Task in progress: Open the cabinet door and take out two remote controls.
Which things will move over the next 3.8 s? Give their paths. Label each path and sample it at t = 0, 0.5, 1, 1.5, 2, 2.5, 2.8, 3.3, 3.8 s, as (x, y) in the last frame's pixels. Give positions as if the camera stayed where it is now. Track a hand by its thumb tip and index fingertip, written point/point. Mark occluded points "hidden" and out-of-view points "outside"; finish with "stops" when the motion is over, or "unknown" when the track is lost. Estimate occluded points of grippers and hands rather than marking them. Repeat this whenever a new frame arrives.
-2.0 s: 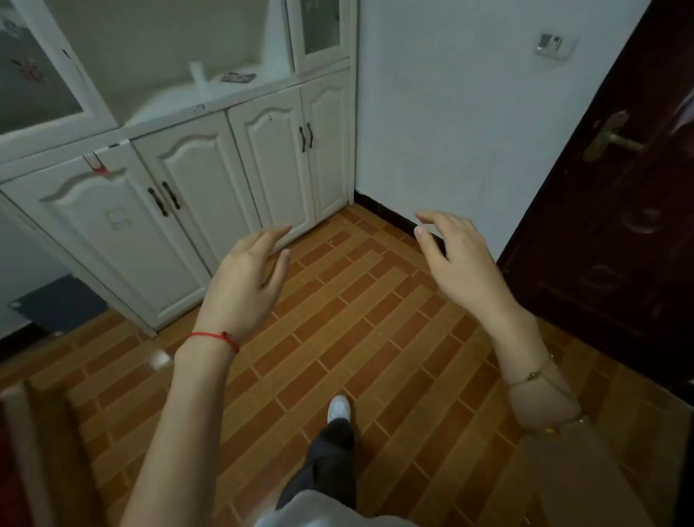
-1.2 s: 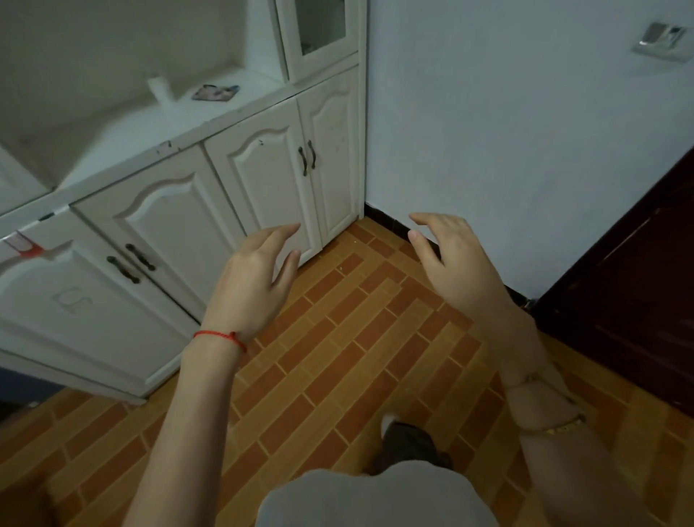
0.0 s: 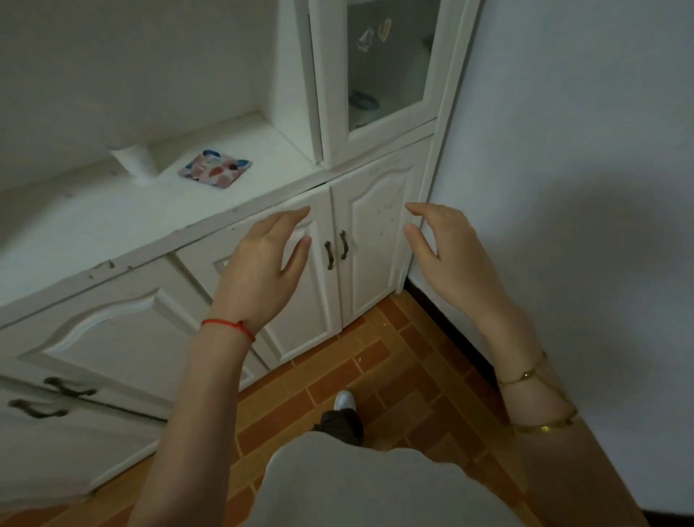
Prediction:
white cabinet door with glass panel: (385, 67) (385, 67) (385, 67) (385, 67) (385, 67) outside outside outside outside
left hand: (307, 239)/(306, 209) (296, 152)/(296, 129) (297, 76)/(294, 46) outside outside outside outside outside outside
right hand: (410, 226)/(408, 205) (372, 145)/(373, 130) (365, 58)/(366, 41) outside outside outside outside outside outside

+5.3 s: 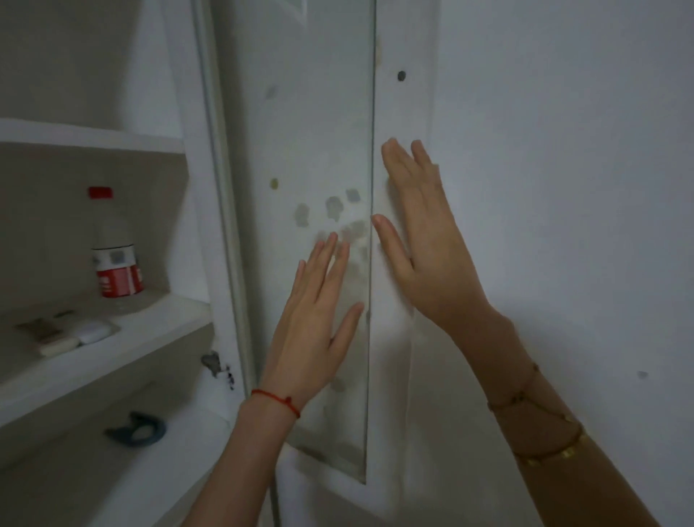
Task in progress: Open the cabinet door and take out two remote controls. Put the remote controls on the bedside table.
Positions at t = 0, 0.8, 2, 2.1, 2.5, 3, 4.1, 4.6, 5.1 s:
white cabinet door with glass panel: (314, 185) (262, 282) (262, 282) (262, 282) (262, 282) (262, 282) hidden hidden hidden
cream TV remote with colored buttons: (46, 336) (46, 336) (40, 339) (42, 338) (22, 318) (31, 357) outside hidden hidden
white remote with small display: (85, 326) (85, 326) (73, 328) (72, 326) (89, 307) (107, 332) outside hidden hidden
left hand: (359, 300)/(340, 243) (86, 372)/(56, 322) (45, 332)/(18, 364) (48, 330)/(29, 354) (27, 321)/(30, 322) (46, 372)/(35, 356) outside unknown
right hand: (383, 210)/(396, 153) (149, 304)/(148, 267) (78, 323)/(103, 333) (74, 320)/(91, 331) (93, 310)/(87, 304) (120, 342)/(116, 330) outside unknown

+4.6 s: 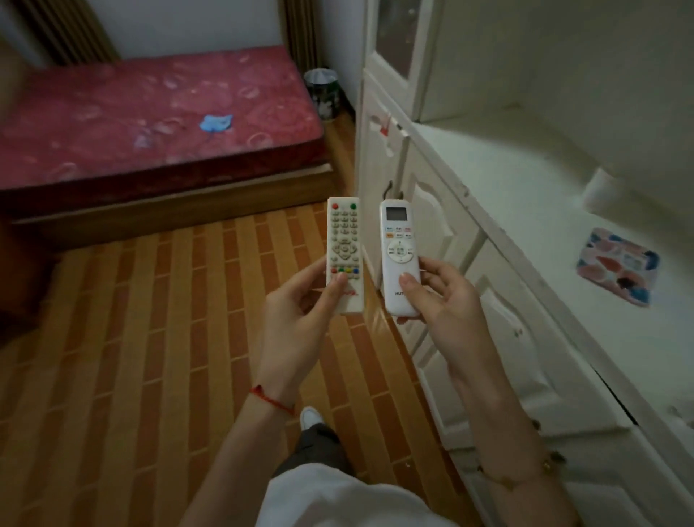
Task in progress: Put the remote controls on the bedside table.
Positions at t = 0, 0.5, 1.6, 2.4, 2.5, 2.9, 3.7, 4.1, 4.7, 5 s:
cream TV remote with colored buttons: (345, 253) (164, 169) outside outside outside outside outside outside outside outside
white remote with small display: (400, 256) (218, 169) outside outside outside outside outside outside outside outside
left hand: (345, 282)/(341, 254) (168, 189)/(163, 175) outside outside outside outside outside outside outside outside
right hand: (403, 275)/(413, 256) (216, 177)/(226, 169) (1, 87)/(4, 90) outside outside outside outside outside outside outside

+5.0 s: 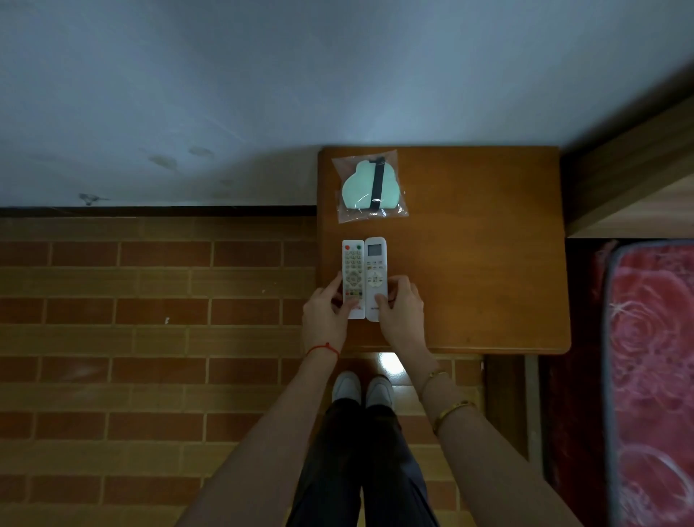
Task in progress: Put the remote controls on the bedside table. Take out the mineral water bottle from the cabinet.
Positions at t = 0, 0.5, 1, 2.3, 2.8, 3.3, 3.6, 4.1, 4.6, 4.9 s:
left hand: (355, 299)/(339, 272) (354, 301)/(331, 271) (285, 343)/(272, 279) unknown
right hand: (382, 296)/(388, 285) (389, 295)/(400, 282) (448, 318)/(466, 254) unknown

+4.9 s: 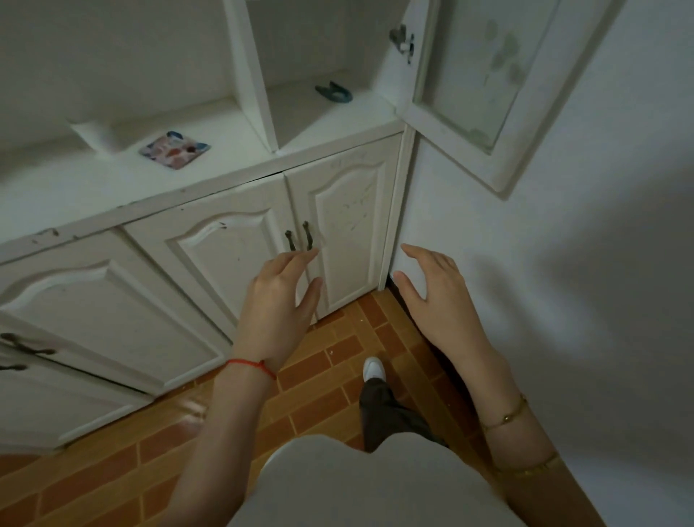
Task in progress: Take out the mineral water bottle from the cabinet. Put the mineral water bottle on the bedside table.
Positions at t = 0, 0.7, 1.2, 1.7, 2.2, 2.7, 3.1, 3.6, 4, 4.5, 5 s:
mineral water bottle with red cap: hidden outside outside outside outside outside outside outside (264, 106) (155, 262) outside
left hand: (317, 281)/(314, 251) (332, 72)/(327, 48) outside outside outside outside outside (336, 86)/(319, 69) (311, 190)/(275, 183) (249, 320)/(205, 328) (157, 482)/(101, 513)
right hand: (399, 273)/(404, 243) (383, 56)/(384, 37) outside outside outside outside outside outside (277, 89)/(248, 66) (165, 244)/(117, 233) outside

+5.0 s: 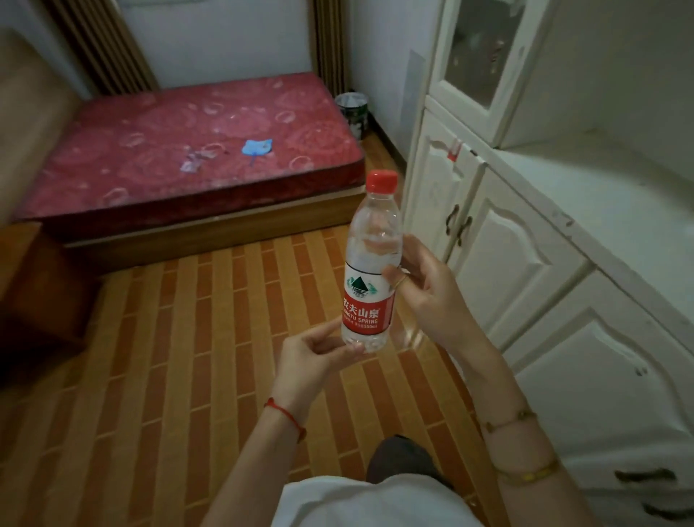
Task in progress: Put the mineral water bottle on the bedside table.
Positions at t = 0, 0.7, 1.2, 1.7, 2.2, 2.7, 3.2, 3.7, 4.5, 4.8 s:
mineral water bottle with red cap: (372, 264) (217, 167) (116, 146) outside outside outside outside outside outside outside
left hand: (363, 353)/(353, 319) (245, 231)/(227, 221) (161, 198)/(142, 192) (43, 162)/(26, 167) outside outside outside outside outside outside
right hand: (383, 263)/(377, 234) (224, 163)/(214, 144) (123, 142)/(106, 129) outside outside outside outside outside outside outside

